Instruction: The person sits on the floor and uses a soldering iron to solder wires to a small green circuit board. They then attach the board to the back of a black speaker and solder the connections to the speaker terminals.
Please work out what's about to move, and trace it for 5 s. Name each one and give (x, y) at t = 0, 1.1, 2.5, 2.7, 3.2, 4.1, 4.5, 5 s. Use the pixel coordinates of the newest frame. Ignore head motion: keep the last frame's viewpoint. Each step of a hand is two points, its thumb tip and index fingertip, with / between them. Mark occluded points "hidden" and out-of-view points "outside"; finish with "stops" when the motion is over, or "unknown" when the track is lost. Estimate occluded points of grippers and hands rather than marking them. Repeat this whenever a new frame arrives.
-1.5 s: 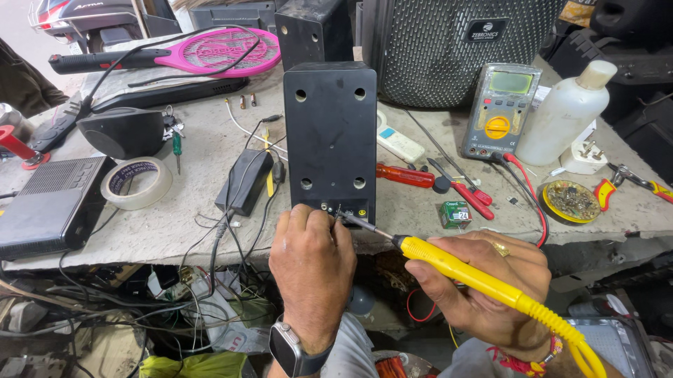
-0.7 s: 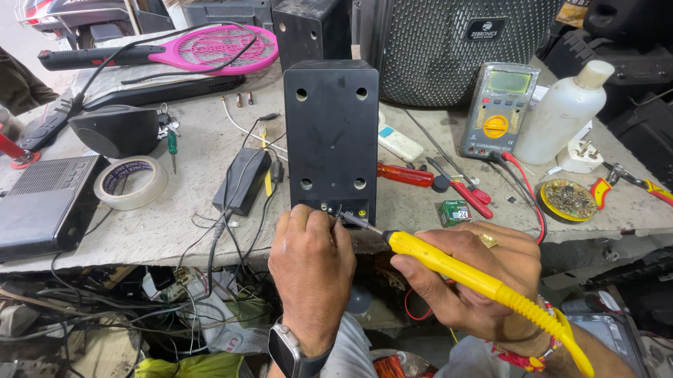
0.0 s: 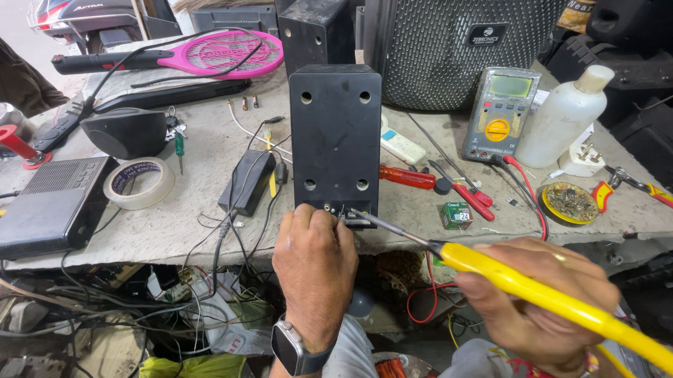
yellow soldering iron: (500, 275) (424, 115) (362, 92) (362, 86) (359, 84) (352, 81) (351, 80) (355, 94)
black speaker with rear terminals: (335, 145) (338, 142) (330, 141) (330, 139) (329, 138) (326, 137) stops
thin black wire: (341, 215) (334, 233) (332, 229) (332, 223) (323, 227) (327, 210) (324, 216) (325, 217)
left hand: (341, 225)/(333, 230) (343, 222)/(335, 223) (339, 243)/(315, 222) (340, 235)/(318, 221) (339, 222)/(333, 212) (334, 213)/(326, 216) stops
right hand: (462, 267)/(485, 246) (393, 117)/(409, 79) (334, 84)/(335, 47) (333, 83)/(334, 45) (331, 82)/(332, 45) (328, 86)/(331, 50) (331, 86)/(331, 52) (331, 94)/(334, 57)

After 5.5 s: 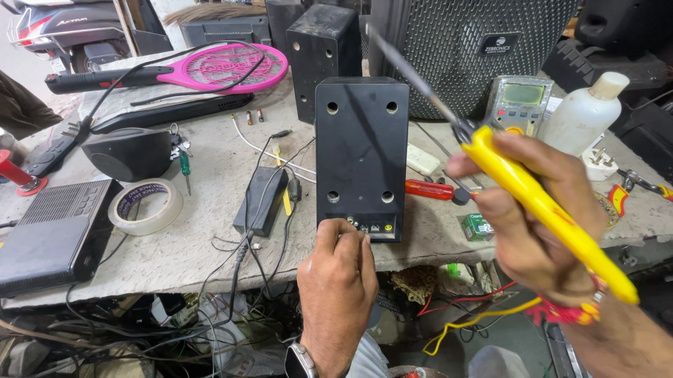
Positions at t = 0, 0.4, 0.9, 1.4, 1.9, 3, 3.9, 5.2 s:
yellow soldering iron: (512, 181) (562, 262) (495, 240) (424, 226) (406, 224) (320, 217) (331, 253) (339, 248)
left hand: (367, 239)/(360, 246) (368, 239)/(361, 246) (365, 239)/(361, 244) (365, 239)/(359, 242) (363, 243)/(360, 243) (375, 256)/(363, 238) (383, 257)/(367, 251) (377, 254)/(363, 243)
right hand: (490, 192)/(506, 147) (532, 255)/(536, 224) (438, 249)/(444, 223) (381, 240)/(397, 223) (364, 242)/(393, 226) (322, 245)/(371, 215) (334, 265)/(379, 237) (343, 259)/(383, 234)

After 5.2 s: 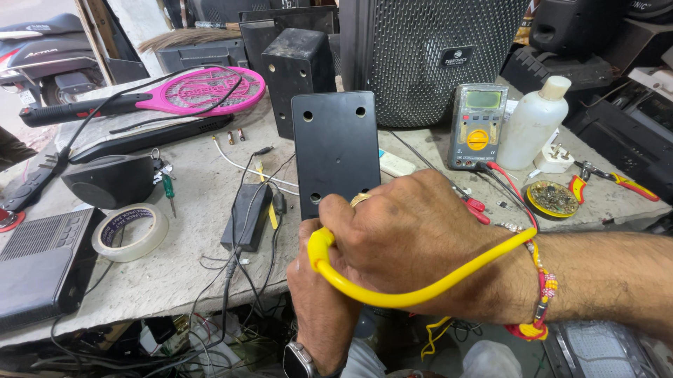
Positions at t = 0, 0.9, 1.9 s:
yellow soldering iron: (320, 245) (570, 242) (328, 119)
left hand: (360, 253)/(345, 243) (350, 238)/(342, 243) (347, 239)/(340, 233)
right hand: (324, 255)/(358, 229) (586, 260)/(581, 238) (323, 131)/(303, 102)

